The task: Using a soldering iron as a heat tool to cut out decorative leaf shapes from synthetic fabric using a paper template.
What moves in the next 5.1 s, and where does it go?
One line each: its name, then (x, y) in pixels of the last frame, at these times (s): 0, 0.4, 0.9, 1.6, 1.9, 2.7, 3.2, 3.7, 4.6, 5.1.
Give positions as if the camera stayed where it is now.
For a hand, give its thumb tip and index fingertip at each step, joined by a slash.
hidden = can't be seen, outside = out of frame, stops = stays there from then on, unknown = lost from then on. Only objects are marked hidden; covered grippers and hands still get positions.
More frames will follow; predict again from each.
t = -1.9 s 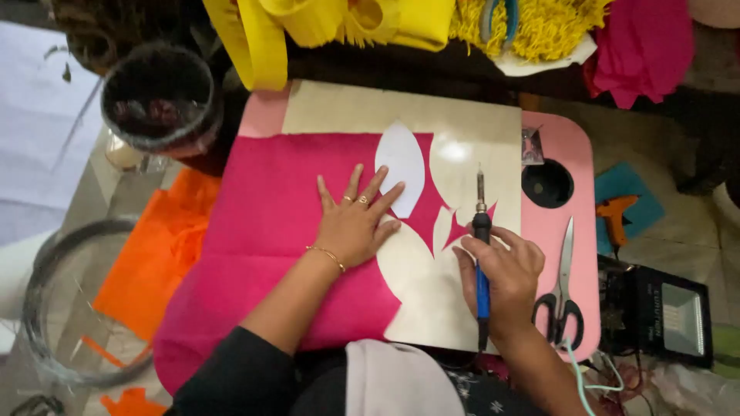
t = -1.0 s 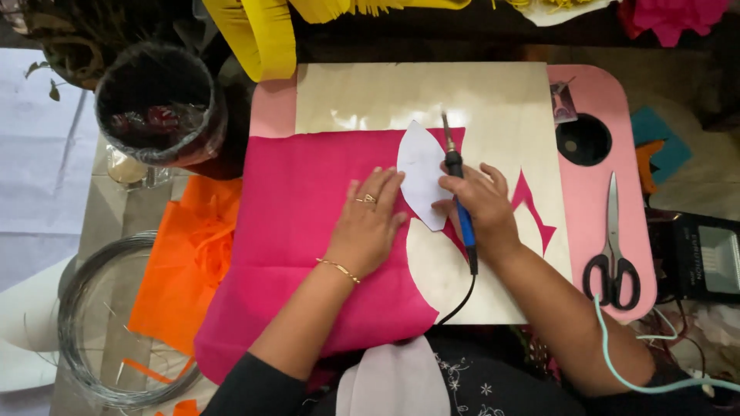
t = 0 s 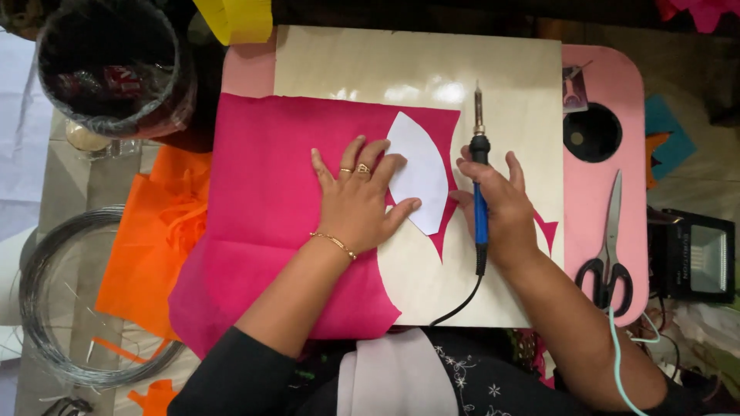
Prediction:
blue and black soldering iron: (480, 185) (481, 190) (462, 200) (645, 215) (642, 149) (491, 171) (483, 170) (483, 167) (489, 171) (503, 181)
white leaf-shaped paper template: (419, 172) (414, 169) (412, 167) (416, 208) stops
magenta fabric sheet with leaf cutouts: (295, 210) (293, 211) (294, 207) (290, 245) (291, 247) (286, 240) stops
left hand: (412, 203)/(403, 162) (414, 198)/(398, 150) (417, 198)/(397, 150) (420, 240)/(403, 182) (418, 239)/(405, 182) (421, 240)/(400, 174) stops
right hand: (450, 192)/(458, 168) (455, 198)/(459, 177) (436, 213)/(438, 191) (634, 217)/(622, 180) (645, 160)/(632, 143) (439, 167)/(455, 155) (431, 168)/(449, 156) (430, 170)/(442, 154) (434, 171)/(448, 158) (449, 181)/(462, 169)

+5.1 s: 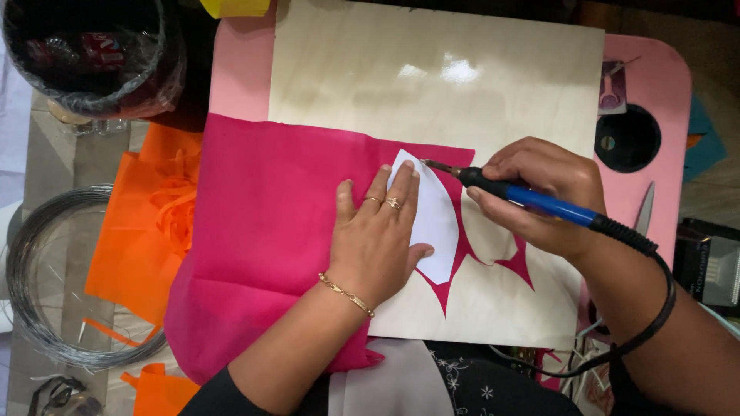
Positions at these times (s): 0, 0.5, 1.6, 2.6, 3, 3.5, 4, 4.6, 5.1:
blue and black soldering iron: (534, 200) (543, 213) (551, 248) (554, 257) (554, 260) (557, 265) (557, 279) (555, 292) (548, 301)
left hand: (427, 249)/(413, 176) (427, 248)/(420, 177) (431, 257)/(433, 185) (426, 257)/(434, 183) (428, 258)/(439, 196) (431, 260)/(438, 194) (434, 260)/(439, 194) (436, 260)/(445, 208) (439, 268)/(447, 208)
right hand: (470, 194)/(486, 181) (479, 205)/(494, 191) (492, 231)/(507, 218) (496, 236)/(512, 226) (495, 239)/(510, 228) (496, 243)/(511, 234) (500, 250)/(515, 247) (500, 260)/(514, 257) (496, 268)/(511, 263)

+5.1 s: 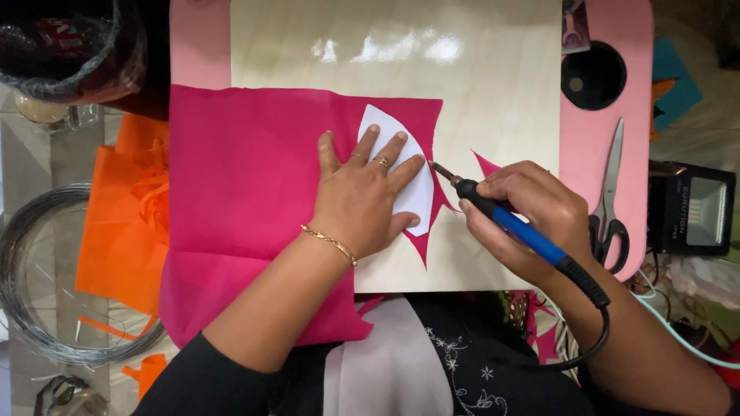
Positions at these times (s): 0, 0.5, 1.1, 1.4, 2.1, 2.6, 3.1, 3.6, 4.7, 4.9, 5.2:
blue and black soldering iron: (516, 226) (518, 241) (517, 257) (514, 263) (511, 272) (506, 277) (517, 277) (520, 250) (494, 249) (492, 249) (481, 255)
white leaf-shaped paper template: (401, 169) (401, 168) (401, 169) (401, 169) (400, 169) (400, 169) (398, 168) (396, 145) stops
magenta fabric sheet with leaf cutouts: (258, 208) (258, 208) (258, 208) (258, 208) (258, 208) (258, 208) (258, 208) (259, 189) stops
left hand: (416, 220)/(419, 159) (415, 220)/(418, 159) (416, 220)/(417, 160) (415, 220)/(416, 164) (423, 221)/(417, 176) (423, 221)/(418, 174) (422, 222)/(419, 174) (420, 195)/(414, 147) stops
right hand: (464, 202)/(478, 194) (465, 213)/(482, 206) (467, 225)/(484, 220) (467, 231)/(484, 224) (464, 239)/(480, 233) (463, 243)/(480, 239) (475, 239)/(499, 244) (478, 215)/(501, 220) (456, 214)/(478, 216) (455, 213)/(474, 217) (447, 218)/(467, 220)

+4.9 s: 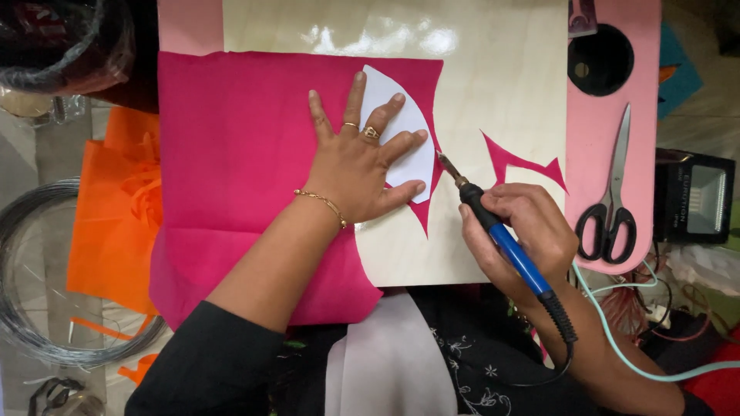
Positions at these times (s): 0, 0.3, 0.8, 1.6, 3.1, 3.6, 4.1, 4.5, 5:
blue and black soldering iron: (505, 240) (493, 246) (482, 252) (475, 264) (470, 292) (469, 298) (467, 304) (466, 316) (532, 196)
right hand: (465, 203)/(485, 207) (457, 208)/(479, 210) (450, 213)/(470, 220) (442, 225)/(460, 230) (438, 248)/(457, 257) (437, 258)/(456, 262) (435, 263)/(451, 268) (434, 275)/(453, 278) (473, 178)/(511, 164)

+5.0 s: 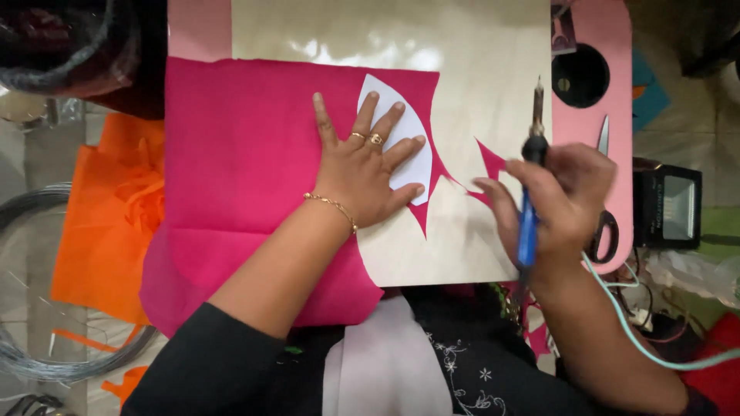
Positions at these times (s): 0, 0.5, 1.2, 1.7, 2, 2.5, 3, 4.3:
blue and black soldering iron: (531, 191) (492, 147) (497, 134) (504, 134) (554, 117) (520, 67) (489, 60) (489, 64)
left hand: (426, 187)/(420, 141) (424, 187)/(422, 140) (421, 188)/(422, 139) (425, 187)/(421, 138) (422, 190)/(401, 117) (426, 197)/(391, 102) (425, 201)/(384, 96) (426, 199)/(384, 95)
right hand: (475, 175)/(510, 162) (435, 163)/(485, 128) (450, 161)/(494, 113) (463, 151)/(496, 117) (500, 103)/(525, 89) (457, 79)/(477, 56) (431, 73)/(444, 53) (429, 79)/(444, 61)

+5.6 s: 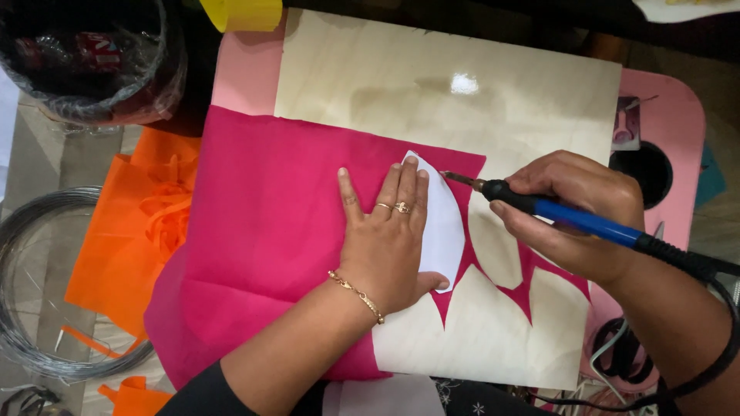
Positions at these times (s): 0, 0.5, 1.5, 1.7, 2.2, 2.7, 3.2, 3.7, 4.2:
blue and black soldering iron: (561, 213) (584, 234) (471, 181) (456, 190) (449, 191) (449, 190) (449, 181) (449, 175) (452, 163)
white leaf-shaped paper template: (438, 221) (438, 219) (427, 200) (427, 198) (424, 199) (422, 199) stops
left hand: (448, 283)/(423, 172) (449, 280)/(423, 173) (501, 296)/(443, 218) (501, 300)/(445, 220) (503, 303)/(442, 221) (504, 307)/(441, 221) (507, 308)/(437, 219) (507, 309)/(434, 219) (515, 303)/(433, 219)
right hand: (491, 208)/(512, 192) (509, 225)/(527, 209) (403, 203)/(423, 193) (389, 225)/(400, 211) (382, 228)/(394, 219) (383, 226)/(395, 218) (385, 216)/(394, 206) (385, 207)/(394, 200) (386, 195)/(398, 185)

